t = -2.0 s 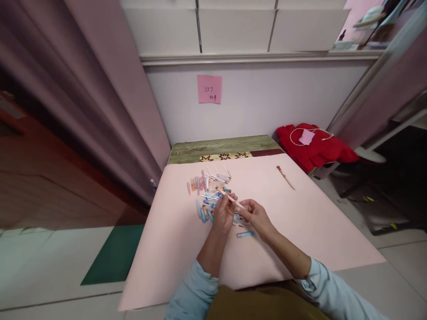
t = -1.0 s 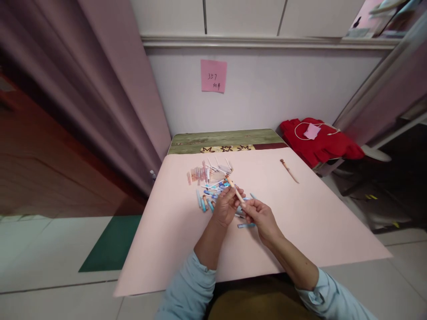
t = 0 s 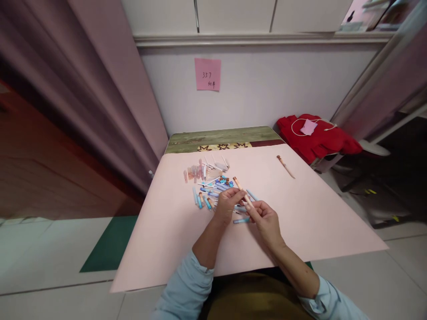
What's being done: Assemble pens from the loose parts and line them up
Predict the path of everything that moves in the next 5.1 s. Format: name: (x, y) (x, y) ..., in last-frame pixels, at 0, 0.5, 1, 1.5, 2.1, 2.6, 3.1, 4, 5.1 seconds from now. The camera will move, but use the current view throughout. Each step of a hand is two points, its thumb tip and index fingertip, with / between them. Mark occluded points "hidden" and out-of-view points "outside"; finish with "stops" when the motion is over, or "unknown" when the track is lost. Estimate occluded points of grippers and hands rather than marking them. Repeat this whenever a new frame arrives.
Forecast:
peach pen: (244, 195) (244, 196) (247, 197) (248, 195) (246, 195) (213, 186) (214, 186) (223, 194) (229, 198)
brown pen topper: hidden hidden hidden hidden hidden hidden (228, 181) (238, 174) (243, 177)
left hand: (245, 193)/(245, 196) (247, 195)/(250, 198) (249, 197)/(252, 200) (249, 196)/(252, 198) (249, 196)/(251, 199) (210, 179)/(214, 178) (212, 179)/(217, 178) (226, 187)/(231, 189) (233, 192)/(238, 197)
right hand: (247, 205)/(250, 210) (248, 209)/(246, 210) (252, 210)/(245, 215) (253, 210)/(248, 217) (251, 212)/(248, 218) (237, 178)/(236, 181) (229, 179)/(230, 182) (238, 174)/(241, 174) (244, 177)/(241, 174)

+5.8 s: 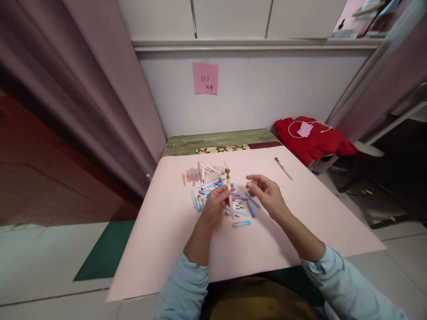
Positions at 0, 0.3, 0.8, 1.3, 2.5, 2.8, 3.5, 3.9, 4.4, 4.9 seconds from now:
peach pen: (230, 196) (231, 191) (251, 181) (283, 167) stops
brown pen topper: (228, 171) (221, 174) (243, 164) (275, 158) stops
left hand: (231, 191)/(233, 190) (233, 190)/(233, 190) (229, 186)/(230, 186) (199, 224)/(195, 223) (200, 222)/(199, 224) (203, 207)/(200, 208) (236, 229)/(237, 223) (243, 215)/(242, 217) (210, 215)/(212, 211) (201, 215)/(201, 209)
right hand: (247, 184)/(246, 179) (236, 205)/(238, 204) (258, 194)/(258, 195) (296, 173)/(296, 174) (294, 172)/(295, 173) (265, 190)/(263, 192) (261, 195)/(258, 196) (261, 195)/(259, 196) (262, 195)/(260, 195) (213, 217)/(218, 214)

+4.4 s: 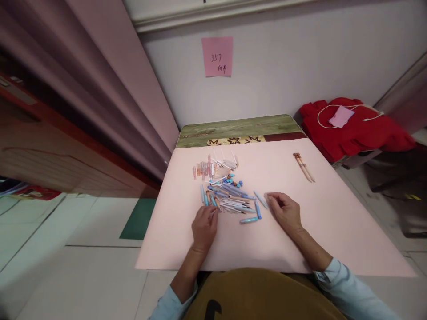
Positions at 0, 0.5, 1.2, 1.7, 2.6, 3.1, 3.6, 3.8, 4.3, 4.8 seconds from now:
short peach pen barrel piece: hidden (213, 201) (207, 207) (205, 207) (198, 212) (199, 212) (201, 212) (205, 212) (219, 198) (229, 196)
thin pen refill: hidden hidden hidden hidden hidden hidden (220, 190) (224, 191) (232, 194) (238, 196)
left hand: (216, 213)/(218, 209) (207, 212)/(208, 207) (209, 210)/(208, 205) (208, 208)/(207, 204) (198, 213)/(202, 212) (200, 212)/(203, 211) (201, 213)/(202, 211) (206, 210)/(207, 211) (219, 195)/(221, 197) (227, 193)/(230, 195)
right hand: (271, 198)/(269, 197) (219, 214)/(225, 211) (218, 209)/(224, 207) (220, 205)/(225, 204) (220, 198)/(222, 199) unknown

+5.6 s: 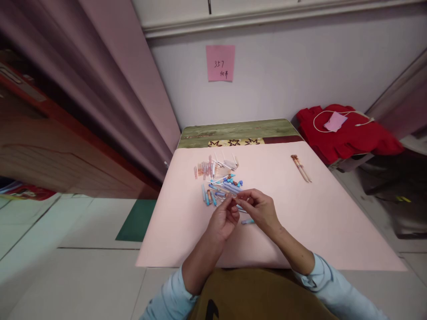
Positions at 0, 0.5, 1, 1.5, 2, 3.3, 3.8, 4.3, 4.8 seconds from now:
short peach pen barrel piece: (232, 199) (205, 196) (203, 202) (204, 202) (205, 202) (227, 201) (229, 202) (225, 199) (220, 201)
thin pen refill: (239, 199) (242, 200) (235, 209) hidden hidden hidden hidden hidden hidden
thin pen refill: hidden hidden hidden hidden (230, 211) (233, 202) (234, 202) (236, 201) (239, 204)
left hand: (232, 194)/(233, 197) (204, 193)/(206, 195) (203, 201)/(204, 200) (204, 201)/(207, 201) (206, 200)/(208, 200) (228, 198)/(228, 199) (230, 198)/(231, 200) (224, 199)/(226, 198) (220, 201)/(222, 198)
right hand: (238, 200)/(238, 198) (247, 202)/(246, 202) (242, 214)/(239, 214) (228, 213)/(230, 214) (233, 215)/(234, 215) (236, 202)/(232, 202) (236, 203)/(235, 202) (239, 204)/(241, 204) (244, 206)/(244, 208)

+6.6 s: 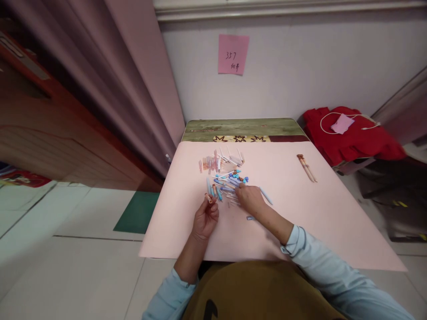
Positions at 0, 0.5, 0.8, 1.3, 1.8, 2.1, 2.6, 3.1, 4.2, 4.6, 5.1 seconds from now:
short peach pen barrel piece: (209, 198) (209, 198) (210, 198) (216, 199) (225, 199) (228, 199) (229, 200) (229, 201) (227, 203) (219, 200) (221, 197)
thin pen refill: hidden hidden (239, 190) (235, 192) (234, 198) (234, 199) (234, 200) (235, 200) (246, 201) (269, 196) (269, 200)
left hand: (208, 197)/(210, 196) (208, 197)/(211, 196) (209, 197)/(211, 197) (215, 198)/(217, 197) (224, 198)/(227, 197) (229, 198)/(231, 199) (231, 199)/(232, 200) (230, 200)/(232, 201) (227, 201)/(231, 200) (217, 201)/(220, 198) (219, 196)/(223, 193)
right hand: (242, 194)/(240, 196) (243, 195)/(244, 195) (247, 195)/(245, 196) (242, 195)/(240, 196) (236, 199)/(234, 200) (237, 200)/(233, 200) (240, 201)/(236, 202) (240, 202)/(235, 202) (255, 204)/(251, 200) (277, 198)/(275, 197) (277, 202)/(274, 201)

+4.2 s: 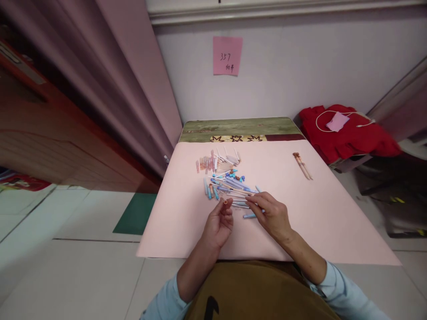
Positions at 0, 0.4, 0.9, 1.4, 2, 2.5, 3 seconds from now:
thin pen refill: (242, 200) (266, 194) (266, 198) (266, 199) (242, 207) stops
left hand: (224, 200)/(228, 199) (214, 200)/(217, 198) (216, 196)/(220, 192) (216, 198)/(219, 195) (219, 197)/(220, 195) stops
right hand: (251, 202)/(246, 199) (273, 196)/(271, 196) (273, 201)/(270, 200) (274, 202)/(271, 200) (251, 214)/(251, 213) (255, 212)/(252, 209) (248, 205)/(248, 208)

